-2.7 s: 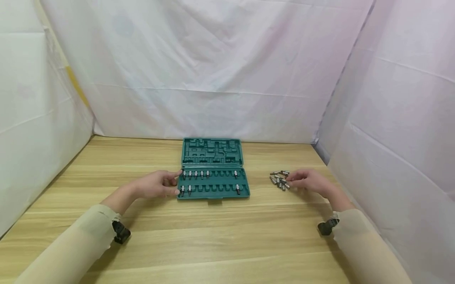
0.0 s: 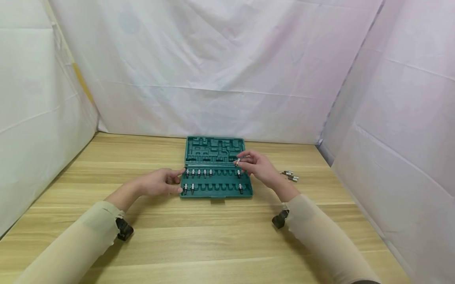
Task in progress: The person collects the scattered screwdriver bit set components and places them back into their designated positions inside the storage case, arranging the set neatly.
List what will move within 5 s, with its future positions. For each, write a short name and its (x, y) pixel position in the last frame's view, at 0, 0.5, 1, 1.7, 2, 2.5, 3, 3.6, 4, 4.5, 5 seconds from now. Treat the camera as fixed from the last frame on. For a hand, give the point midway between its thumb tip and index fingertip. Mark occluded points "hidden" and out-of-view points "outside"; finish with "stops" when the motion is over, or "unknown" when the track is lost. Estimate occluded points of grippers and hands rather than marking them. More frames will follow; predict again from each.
silver screwdriver bit socket: (237, 162) (227, 165) (218, 168) (216, 172) stops
right hand: (238, 160) (227, 163) (218, 168) (216, 170) (215, 173) (215, 173) (215, 174) (214, 168) stops

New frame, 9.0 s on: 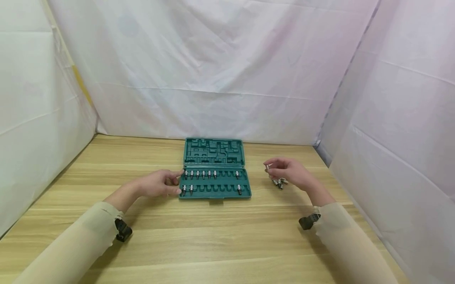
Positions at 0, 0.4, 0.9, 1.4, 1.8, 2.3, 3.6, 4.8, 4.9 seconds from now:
silver screwdriver bit socket: (267, 168) (256, 167) (241, 169) (229, 171) (224, 172) (221, 173) stops
right hand: (268, 168) (256, 168) (241, 169) (228, 171) (224, 172) (220, 171) stops

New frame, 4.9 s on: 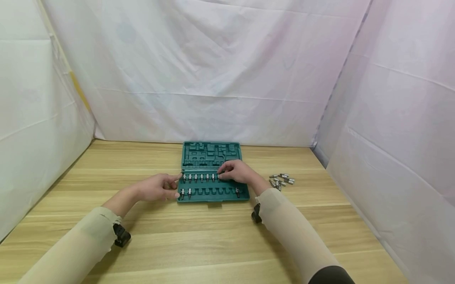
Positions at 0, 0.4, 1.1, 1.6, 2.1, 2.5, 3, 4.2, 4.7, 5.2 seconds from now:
silver screwdriver bit socket: (278, 187) (278, 187) (278, 187) (278, 187) (278, 187) (278, 187) (281, 189) (265, 177) (253, 174) (239, 174)
right hand: (218, 177) (218, 178) (221, 174) (246, 171) (276, 181) (284, 190) (285, 192) (265, 177) (254, 174) (239, 174)

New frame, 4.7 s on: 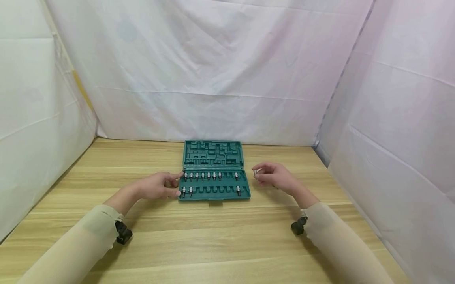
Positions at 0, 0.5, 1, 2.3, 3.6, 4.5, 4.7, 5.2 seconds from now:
silver screwdriver bit socket: (255, 173) (240, 173) (230, 174) (225, 176) stops
right hand: (255, 173) (240, 173) (229, 174) (226, 175) (225, 177) (225, 176) (227, 173) (248, 168)

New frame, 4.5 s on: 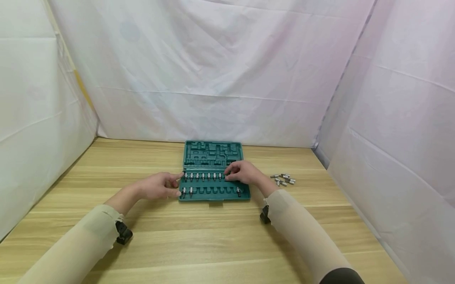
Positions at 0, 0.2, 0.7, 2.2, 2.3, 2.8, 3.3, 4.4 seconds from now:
silver screwdriver bit socket: (274, 181) hidden hidden (270, 184) (269, 184) (264, 178) (257, 169) (239, 170)
right hand: (225, 177) (227, 174) (249, 168) (270, 185) (269, 185) (266, 179) (257, 169) (239, 171)

